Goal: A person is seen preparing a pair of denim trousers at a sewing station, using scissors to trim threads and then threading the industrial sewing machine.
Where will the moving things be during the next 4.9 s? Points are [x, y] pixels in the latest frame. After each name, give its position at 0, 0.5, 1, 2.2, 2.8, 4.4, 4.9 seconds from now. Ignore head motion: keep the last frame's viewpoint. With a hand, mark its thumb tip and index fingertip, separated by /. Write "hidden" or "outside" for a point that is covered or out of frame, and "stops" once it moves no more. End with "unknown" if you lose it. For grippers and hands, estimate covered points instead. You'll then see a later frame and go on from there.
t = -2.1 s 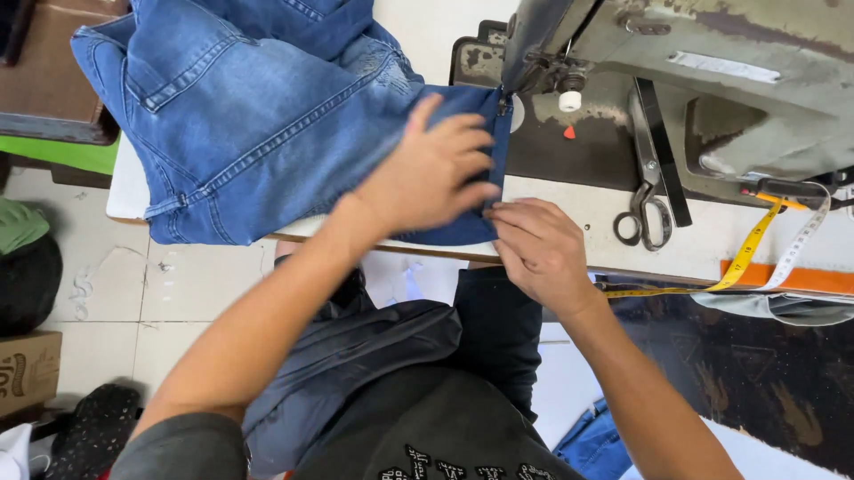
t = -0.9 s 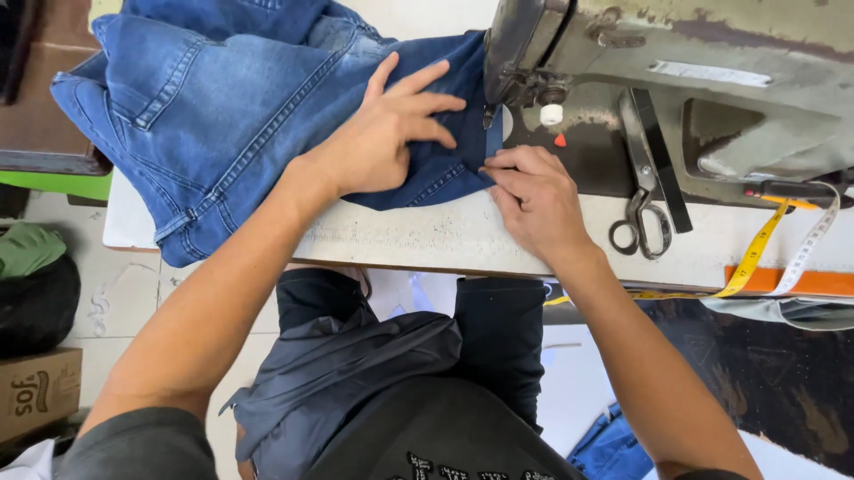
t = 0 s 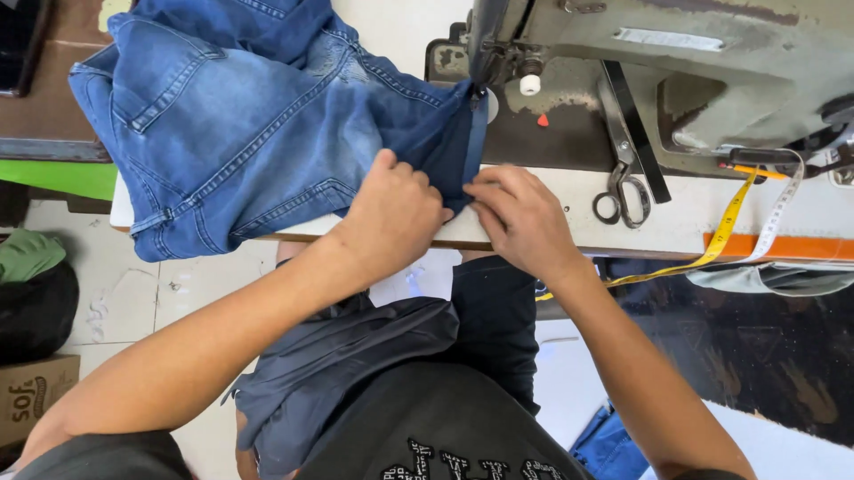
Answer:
blue denim trousers: [274, 127] [274, 127] [268, 124] [257, 114] [253, 107] [265, 102] [260, 102]
left hand: [448, 216]/[430, 208] [481, 230]/[483, 225] [469, 187]/[474, 159] [461, 115]/[456, 114] [465, 101]/[457, 102] [452, 74]/[426, 29] [451, 73]/[411, 35]
right hand: [477, 201]/[467, 188] [479, 219]/[470, 220] [476, 218]/[465, 200] [463, 169]/[474, 137] [459, 167]/[475, 120] unknown

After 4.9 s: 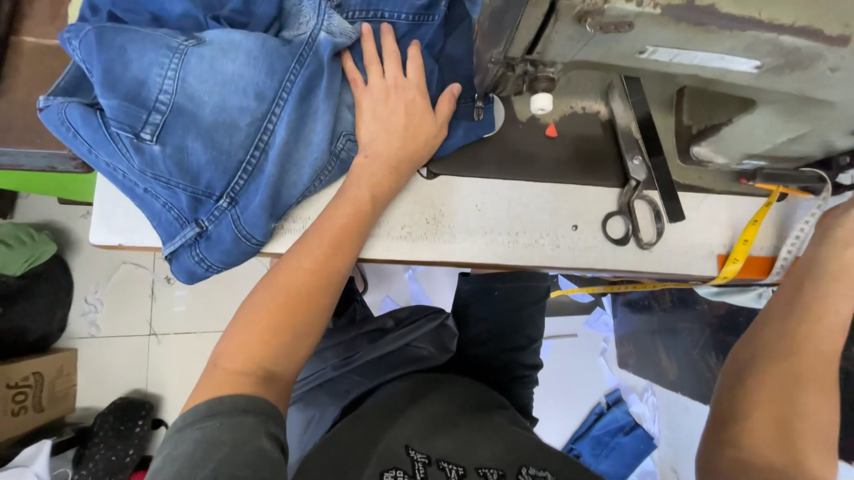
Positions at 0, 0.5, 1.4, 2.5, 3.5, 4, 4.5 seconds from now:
blue denim trousers: [247, 120] [170, 111] [157, 140] [167, 160] [175, 167] [174, 170] [179, 165]
metal tailor scissors: [635, 176] [635, 176] [431, 267] [417, 292] [423, 298] [418, 306] [404, 298]
left hand: [455, 88]/[412, 45] [371, 126]/[343, 73] [343, 204]/[334, 210] [334, 236]/[344, 238] [328, 230]/[336, 234] [320, 234]/[320, 243] [323, 232]/[321, 243]

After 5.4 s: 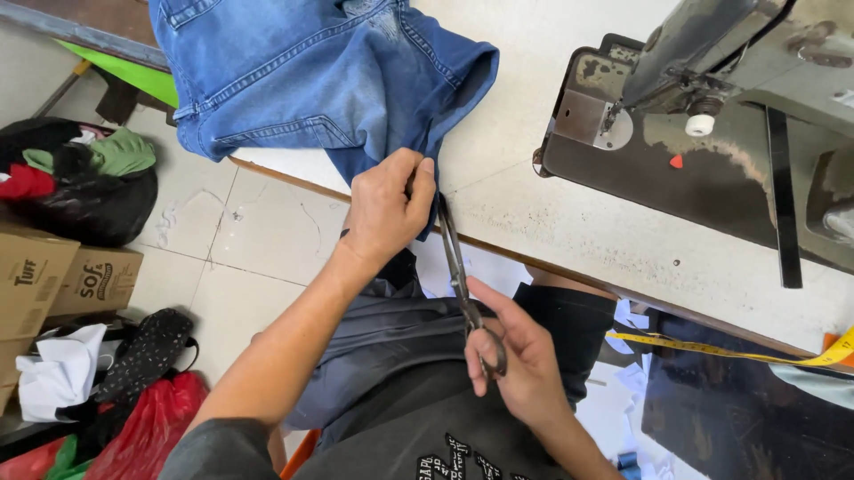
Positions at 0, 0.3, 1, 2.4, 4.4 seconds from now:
blue denim trousers: [327, 80] [332, 84] [347, 99] [354, 106] [220, 315]
metal tailor scissors: [462, 287] [497, 299] [469, 329] [490, 291] hidden
left hand: [426, 164]/[416, 184] [429, 179]/[410, 187] [541, 150]/[520, 142] [409, 182]/[417, 195] outside
right hand: [477, 335]/[469, 282] [501, 347]/[503, 287] [489, 367]/[469, 336] [544, 322]/[500, 279] [349, 207]/[338, 164]

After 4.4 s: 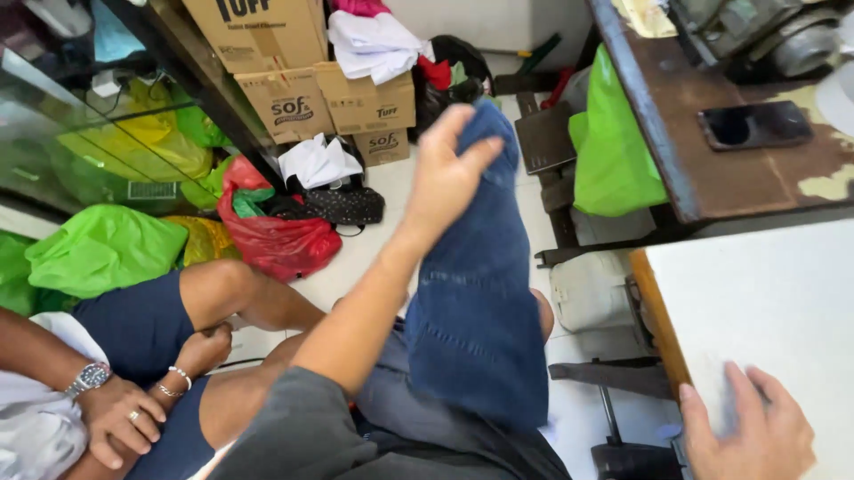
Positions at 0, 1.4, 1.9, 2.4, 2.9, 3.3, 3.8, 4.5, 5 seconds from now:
blue denim trousers: [478, 287] [361, 48] [361, 48] [361, 48] [361, 48] [361, 48] hidden hidden hidden
dark gray thread spool: hidden hidden hidden hidden hidden [60, 41] [452, 182] [554, 427] [589, 467]
left hand: [499, 142]/[495, 129] [281, 147]/[286, 143] [97, 19]/[88, 8] [86, 27]/[86, 17] outside [67, 61]/[74, 75] [430, 217]/[427, 207] [530, 346]/[536, 353] [572, 447]/[574, 443]
right hand: [691, 386]/[735, 364] [393, 152]/[387, 142] outside outside outside outside [441, 192]/[444, 187] [544, 439]/[540, 423] [561, 477]/[579, 449]

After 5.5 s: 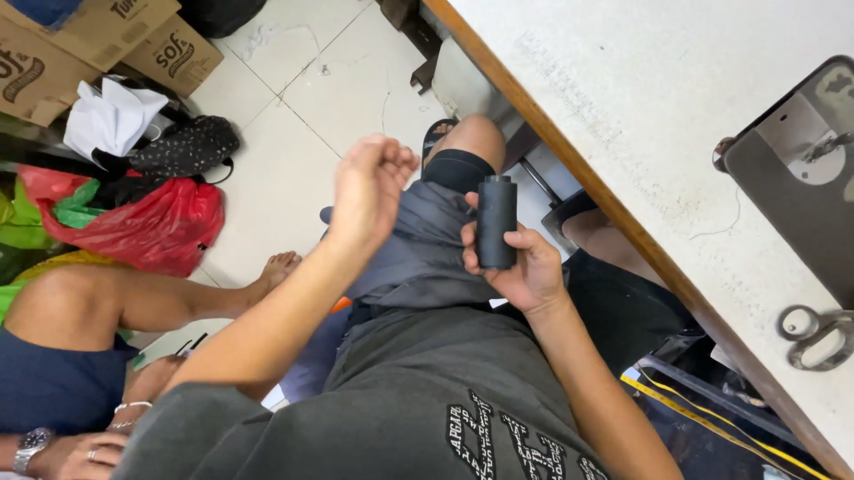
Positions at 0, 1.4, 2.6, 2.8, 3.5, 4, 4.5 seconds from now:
dark gray thread spool: [496, 223] [505, 223] hidden hidden hidden outside outside
left hand: [380, 142]/[384, 149] [384, 212]/[392, 219] unknown
right hand: [509, 239]/[467, 200] [512, 219]/[478, 216] unknown

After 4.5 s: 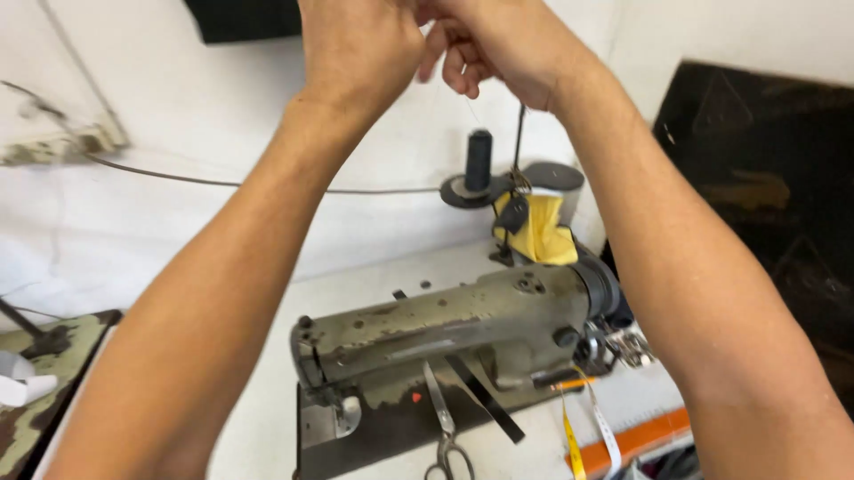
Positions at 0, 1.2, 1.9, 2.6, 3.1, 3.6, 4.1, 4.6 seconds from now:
left hand: [412, 17]/[406, 44] [391, 88]/[392, 67] [413, 46]/[391, 32] [358, 102]/[345, 85] [26, 393]/outside [334, 402]/[315, 407] outside [220, 446]/[218, 423]
right hand: [438, 3]/[423, 30] [409, 49]/[411, 58] [424, 53]/[424, 60] [434, 62]/[440, 76] [453, 460]/[451, 436] outside [296, 441]/[295, 424] outside

